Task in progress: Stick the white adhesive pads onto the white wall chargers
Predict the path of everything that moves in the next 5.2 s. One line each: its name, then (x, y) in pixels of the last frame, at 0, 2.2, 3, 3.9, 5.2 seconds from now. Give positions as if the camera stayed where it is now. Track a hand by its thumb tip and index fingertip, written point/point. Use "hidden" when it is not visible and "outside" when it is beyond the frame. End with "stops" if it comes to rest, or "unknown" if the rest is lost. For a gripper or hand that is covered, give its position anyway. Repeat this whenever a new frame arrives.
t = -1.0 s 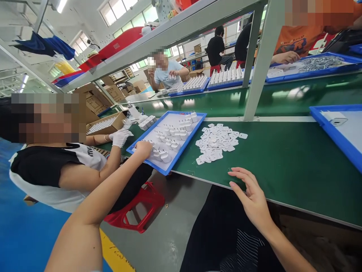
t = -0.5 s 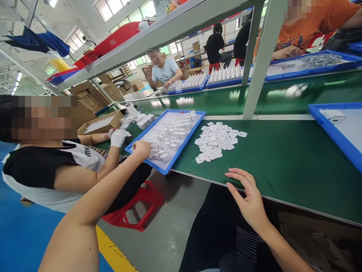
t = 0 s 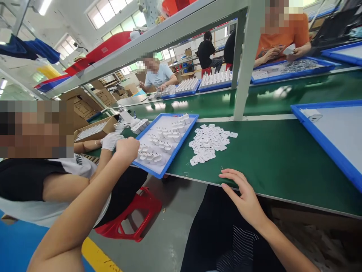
pair of white wall chargers: (312, 115) outside outside (226, 122) (218, 124)
white adhesive pad: hidden hidden (216, 157) hidden (223, 121)
right hand: (222, 183)/(218, 177) outside outside (219, 130)/(222, 122) (225, 123)/(231, 123)

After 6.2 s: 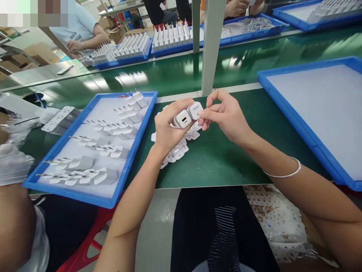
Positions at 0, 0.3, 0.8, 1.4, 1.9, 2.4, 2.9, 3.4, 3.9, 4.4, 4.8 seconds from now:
pair of white wall chargers: (189, 116) (189, 116) (188, 113) (187, 111) (186, 113) (199, 122) (187, 118) (189, 119) (189, 121) (193, 120) (195, 123)
white adhesive pad: (196, 111) (196, 111) (196, 109) (194, 107) (192, 110) (207, 119) hidden hidden hidden (199, 112) (202, 115)
white adhesive pad: (209, 108) (209, 108) (209, 108) (209, 108) (204, 114) (212, 96) (195, 115) (190, 117) (189, 120) (191, 123) (193, 126)
left hand: (201, 121)/(196, 104) (203, 123)/(196, 105) (205, 122)/(196, 104) (202, 122)/(195, 105) (197, 121)/(192, 106) (210, 129)/(208, 114) (197, 121)/(196, 107) (195, 120)/(195, 107) (195, 120)/(196, 107) (197, 120)/(200, 108) (200, 123)/(204, 111)
right hand: (196, 113)/(212, 107) (195, 114)/(210, 106) (200, 101)/(205, 109) (208, 90)/(214, 103) (205, 117)/(205, 115) (213, 100)/(213, 93) (196, 119)/(191, 109) (191, 120)/(193, 112) (190, 122)/(191, 114) (189, 125)/(208, 110) (190, 127)/(211, 110)

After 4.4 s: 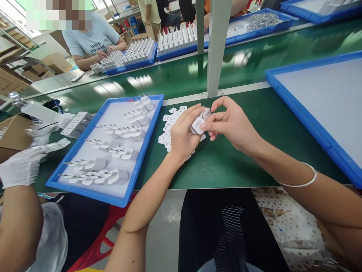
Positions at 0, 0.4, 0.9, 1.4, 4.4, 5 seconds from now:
pair of white wall chargers: (200, 122) (203, 125) (200, 122) (191, 116) hidden hidden
pair of white wall chargers: hidden hidden hidden hidden outside (219, 100)
white adhesive pad: (199, 125) (201, 128) (197, 124) (183, 121) hidden hidden
left hand: (204, 122)/(207, 111) (207, 125)/(211, 113) (213, 124)/(209, 109) (210, 126)/(198, 104) unknown
right hand: (197, 128)/(215, 112) (198, 129)/(218, 112) (199, 119)/(218, 112) (200, 131)/(191, 100) outside (208, 114)/(205, 101)

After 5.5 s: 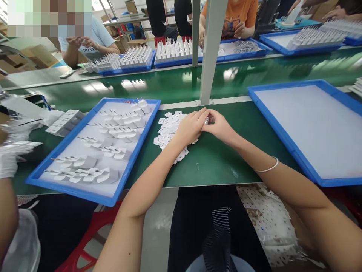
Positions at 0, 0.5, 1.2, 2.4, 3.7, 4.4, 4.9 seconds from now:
pair of white wall chargers: (209, 119) (167, 98) (193, 109) (197, 110) (198, 115) (196, 115) (197, 112)
white adhesive pad: hidden hidden (208, 103) (204, 107) (205, 112) (203, 111) (204, 109)
left hand: (197, 125)/(208, 112) (176, 94)/(169, 91) (207, 116)/(201, 102) (208, 115)/(204, 101) (206, 120)/(205, 105) (208, 120)/(204, 104) (208, 118)/(205, 102)
right hand: (199, 126)/(200, 117) (187, 138)/(187, 131) (210, 105)/(211, 104) (208, 107)/(210, 108) (205, 113)/(208, 111) (206, 112)/(208, 111) (206, 110)/(210, 111)

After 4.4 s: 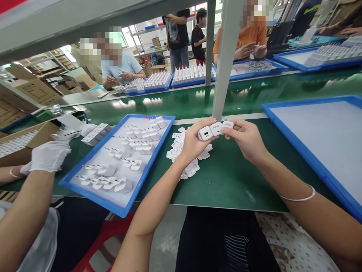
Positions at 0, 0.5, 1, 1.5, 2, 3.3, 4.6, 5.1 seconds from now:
white adhesive pad: (227, 125) (229, 123) (228, 124) (229, 124) (230, 124) (236, 124) (232, 123) (229, 125)
left hand: (221, 137)/(218, 122) (222, 136)/(218, 120) (224, 139)/(220, 121) (224, 139)/(222, 122) (226, 140)/(220, 123) (228, 147)/(221, 123) (224, 141)/(218, 125) (223, 139)/(217, 128)
right hand: (219, 129)/(221, 128) (220, 128)/(224, 128) (220, 129)/(225, 130) (221, 128)/(228, 131) (220, 126)/(230, 131) (226, 133)/(225, 124) (216, 132)/(224, 127) (214, 131)/(219, 128)

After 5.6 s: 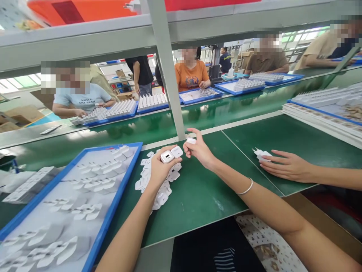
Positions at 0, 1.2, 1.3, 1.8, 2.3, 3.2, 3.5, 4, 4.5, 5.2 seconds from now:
pair of white wall chargers: (171, 154) (174, 157) (173, 157) (175, 158) (175, 160) (177, 160) (177, 159) (175, 157) (179, 160) (134, 169)
white adhesive pad: (177, 152) (180, 151) (179, 151) (181, 152) (181, 152) (182, 153) (182, 152) (181, 153) (185, 156) hidden
white adhesive pad: (191, 141) (174, 159) (173, 159) (174, 160) (176, 162) (176, 162) (176, 161) (171, 159) (175, 163) hidden
left hand: (184, 159)/(177, 148) (184, 158)/(180, 148) (182, 157)/(180, 149) (183, 157)/(182, 150) (184, 158)/(183, 151) (183, 158)/(184, 151) (183, 157)/(184, 151) (187, 159)/(183, 149) (190, 164)/(185, 152) (136, 175)/(136, 161)
right hand: (184, 143)/(184, 137) (175, 161)/(184, 163) (175, 161)/(183, 164) (175, 161)/(184, 164) (175, 162)/(185, 165) (175, 162)/(188, 165) (175, 162)/(189, 166) (176, 153)/(192, 165) (174, 160)/(181, 153) (188, 141)/(184, 148)

